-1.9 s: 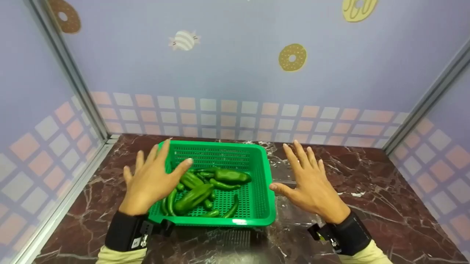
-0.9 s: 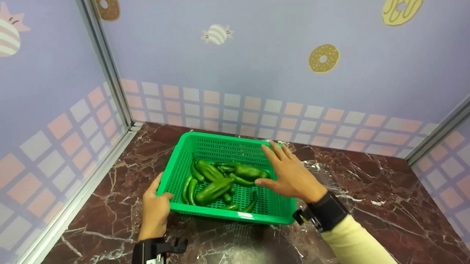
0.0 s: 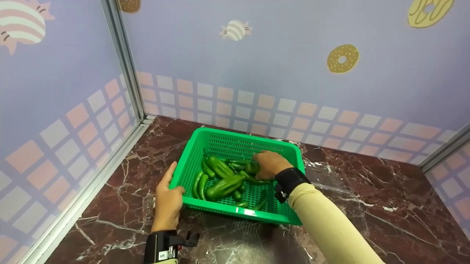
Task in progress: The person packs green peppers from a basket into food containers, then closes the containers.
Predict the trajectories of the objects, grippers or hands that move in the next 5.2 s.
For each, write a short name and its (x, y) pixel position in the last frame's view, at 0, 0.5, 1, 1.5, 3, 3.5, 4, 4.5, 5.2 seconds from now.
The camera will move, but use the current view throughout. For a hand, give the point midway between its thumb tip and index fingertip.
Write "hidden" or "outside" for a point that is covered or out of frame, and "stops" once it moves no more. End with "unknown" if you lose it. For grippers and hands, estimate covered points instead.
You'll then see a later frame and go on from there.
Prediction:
large thick green pepper: (255, 169) (254, 169) (254, 169) (254, 170) (255, 169) (259, 164) (260, 160) (264, 156) (294, 151)
right hand: (251, 165) (251, 170) (251, 173) (250, 172) (253, 172) (253, 168) (253, 164) (258, 159) (286, 155)

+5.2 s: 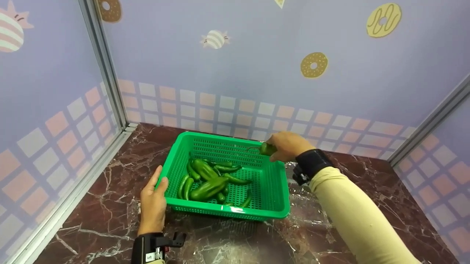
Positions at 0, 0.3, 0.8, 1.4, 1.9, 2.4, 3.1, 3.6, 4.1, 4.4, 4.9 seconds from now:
large thick green pepper: (275, 151) (283, 152) (296, 152) (313, 154) (319, 156) (323, 161) (323, 169) (323, 174) (323, 179) (322, 180) (321, 185)
right hand: (267, 155) (275, 156) (287, 157) (300, 156) (308, 158) (312, 163) (315, 170) (313, 175) (312, 179) (311, 181) (308, 185)

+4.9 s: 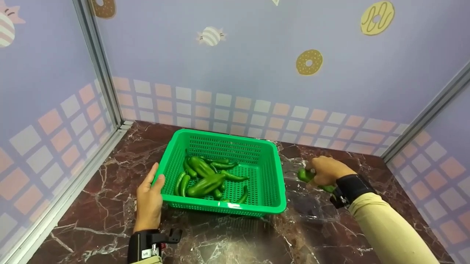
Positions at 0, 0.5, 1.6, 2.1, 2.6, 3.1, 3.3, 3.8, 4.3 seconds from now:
large thick green pepper: (316, 180) (314, 183) (314, 187) (312, 188) (311, 190) (310, 192) (309, 194) (306, 197) (304, 199)
right hand: (304, 181) (304, 183) (303, 187) (303, 188) (301, 188) (299, 190) (300, 194) (298, 197) (297, 199)

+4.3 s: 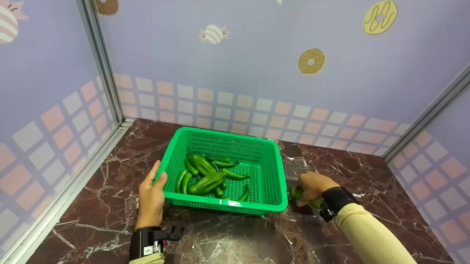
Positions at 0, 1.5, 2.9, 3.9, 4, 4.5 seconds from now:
right hand: (298, 198) (298, 201) (298, 191) (248, 156) (242, 159) (230, 170)

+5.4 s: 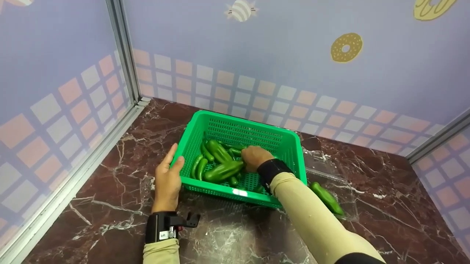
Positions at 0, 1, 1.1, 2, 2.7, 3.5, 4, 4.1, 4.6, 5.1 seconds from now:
slim green pepper: (248, 166) (248, 162) (249, 159) (266, 149) (292, 147) (321, 159) (328, 162) (328, 162) (330, 165) (330, 167)
right hand: (244, 166) (248, 163) (250, 160) (267, 148) (289, 147) (319, 158) (326, 160) (326, 160) (327, 163) (328, 164)

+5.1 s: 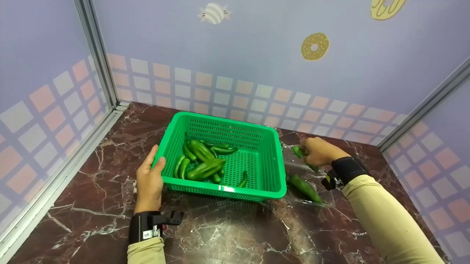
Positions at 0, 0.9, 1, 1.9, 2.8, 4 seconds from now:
slim green pepper: (306, 158) (307, 164) (304, 165) (309, 162) (314, 172) (312, 183)
right hand: (304, 156) (295, 156) (297, 157) (310, 165) (307, 167) (311, 177)

